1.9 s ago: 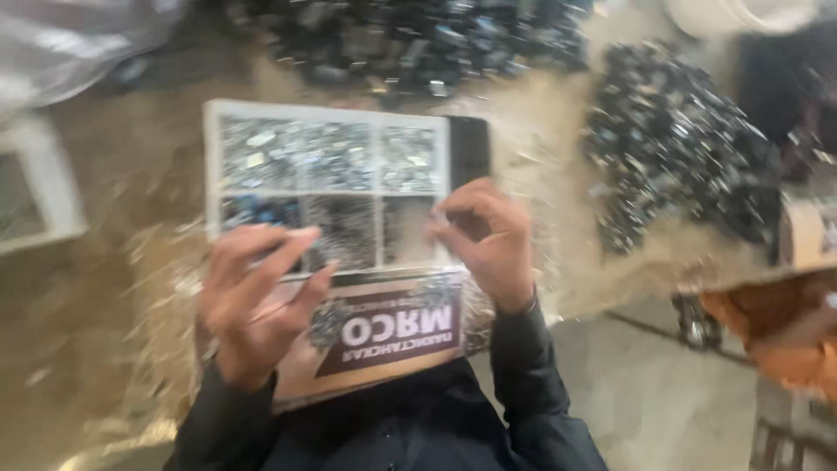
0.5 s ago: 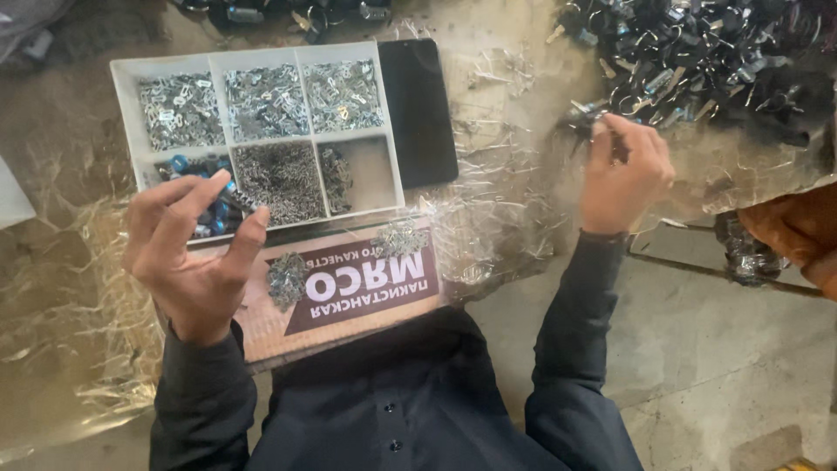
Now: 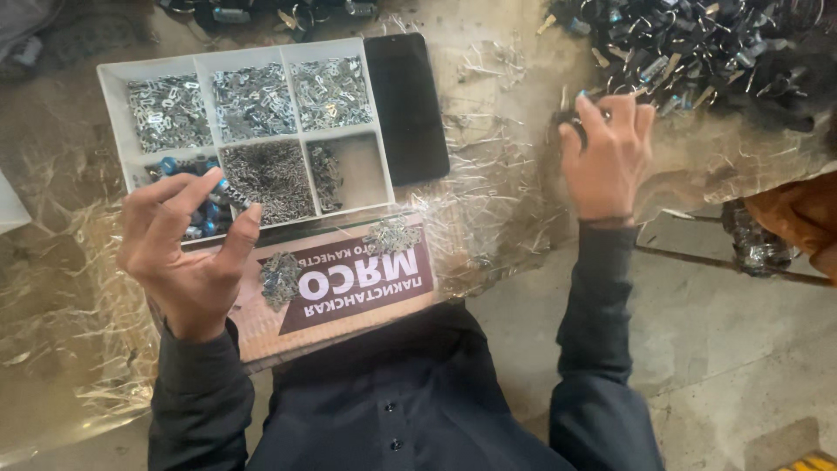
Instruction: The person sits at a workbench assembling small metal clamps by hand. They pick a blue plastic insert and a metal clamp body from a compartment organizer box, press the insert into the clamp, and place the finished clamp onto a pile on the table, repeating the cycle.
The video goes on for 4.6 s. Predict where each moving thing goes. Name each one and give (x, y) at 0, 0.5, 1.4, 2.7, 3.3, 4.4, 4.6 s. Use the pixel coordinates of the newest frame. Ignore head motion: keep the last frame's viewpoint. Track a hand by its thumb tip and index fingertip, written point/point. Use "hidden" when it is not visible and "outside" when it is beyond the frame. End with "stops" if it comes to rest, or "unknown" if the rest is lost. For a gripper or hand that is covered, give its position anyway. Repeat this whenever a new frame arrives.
metal lock cylinder with blue cap: (235, 195) (235, 195) (326, 318) (197, 373) (309, 344) (344, 332) (339, 332)
black-headed keys on a ring: (582, 118) (681, 81) (482, 207) (478, 217) stops
left hand: (252, 209)/(214, 182) (253, 209)/(215, 180) (336, 332)/(309, 304) (219, 377)/(168, 363) (319, 362)/(293, 325) (351, 345)/(336, 309) (347, 346)/(331, 309)
right hand: (575, 133)/(581, 116) (678, 72)/(675, 76) (473, 217)/(483, 195) (277, 356)/(258, 347) (364, 321)/(355, 317) (395, 285)/(402, 265) (374, 291)/(390, 253)

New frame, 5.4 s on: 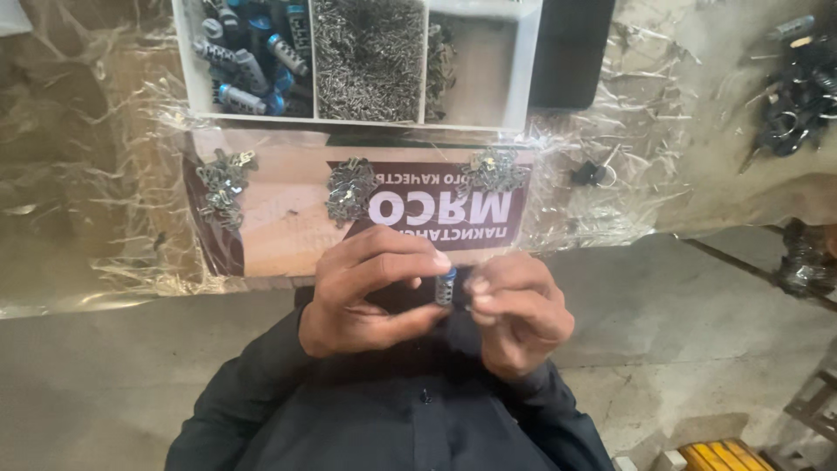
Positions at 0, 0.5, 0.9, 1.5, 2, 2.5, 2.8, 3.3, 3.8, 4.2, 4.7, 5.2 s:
metal lock cylinder with blue cap: (446, 287) (449, 293) (425, 274) (445, 291) (437, 288) (336, 263) (358, 271) (384, 278) (366, 273) (402, 288) (407, 285) (408, 280)
left hand: (439, 306)/(440, 262) (438, 309)/(444, 270) (424, 290)/(417, 252) (433, 311)/(440, 270) (428, 303)/(429, 270) (347, 281)/(318, 243) (365, 286)/(342, 249) (389, 293)/(372, 260) (374, 289)/(352, 250) (399, 305)/(391, 267) (408, 294)/(395, 265) (410, 296)/(398, 260)
right hand: (474, 300)/(480, 297) (454, 281)/(466, 250) (436, 259)/(466, 206) (464, 292)/(485, 295) (451, 287)/(452, 273) (376, 233)/(381, 191) (409, 271)/(405, 241) (413, 227)/(415, 213) (430, 241)/(423, 226) (421, 288)/(429, 283) (425, 283)/(426, 285) (438, 232)/(462, 192)

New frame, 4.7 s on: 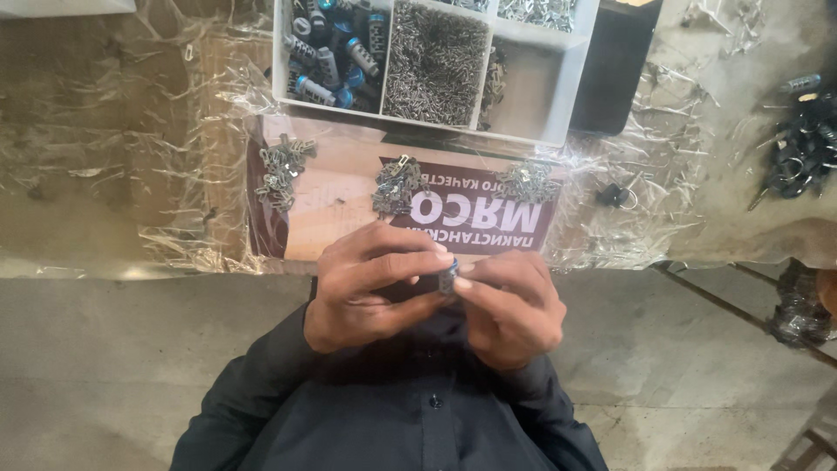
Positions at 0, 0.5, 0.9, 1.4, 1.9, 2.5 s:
metal lock cylinder with blue cap: (447, 277) (449, 273) (461, 271) (472, 287) (471, 286) (462, 277)
left hand: (445, 288)/(442, 255) (446, 290)/(444, 251) (457, 287)/(457, 249) (459, 307)/(467, 267) (463, 301)/(469, 264) (461, 293)/(461, 256)
right hand: (459, 280)/(465, 279) (469, 237)/(498, 200) (469, 288)/(471, 273) (473, 299)/(481, 286) (478, 290)/(490, 290) (479, 230)/(517, 198)

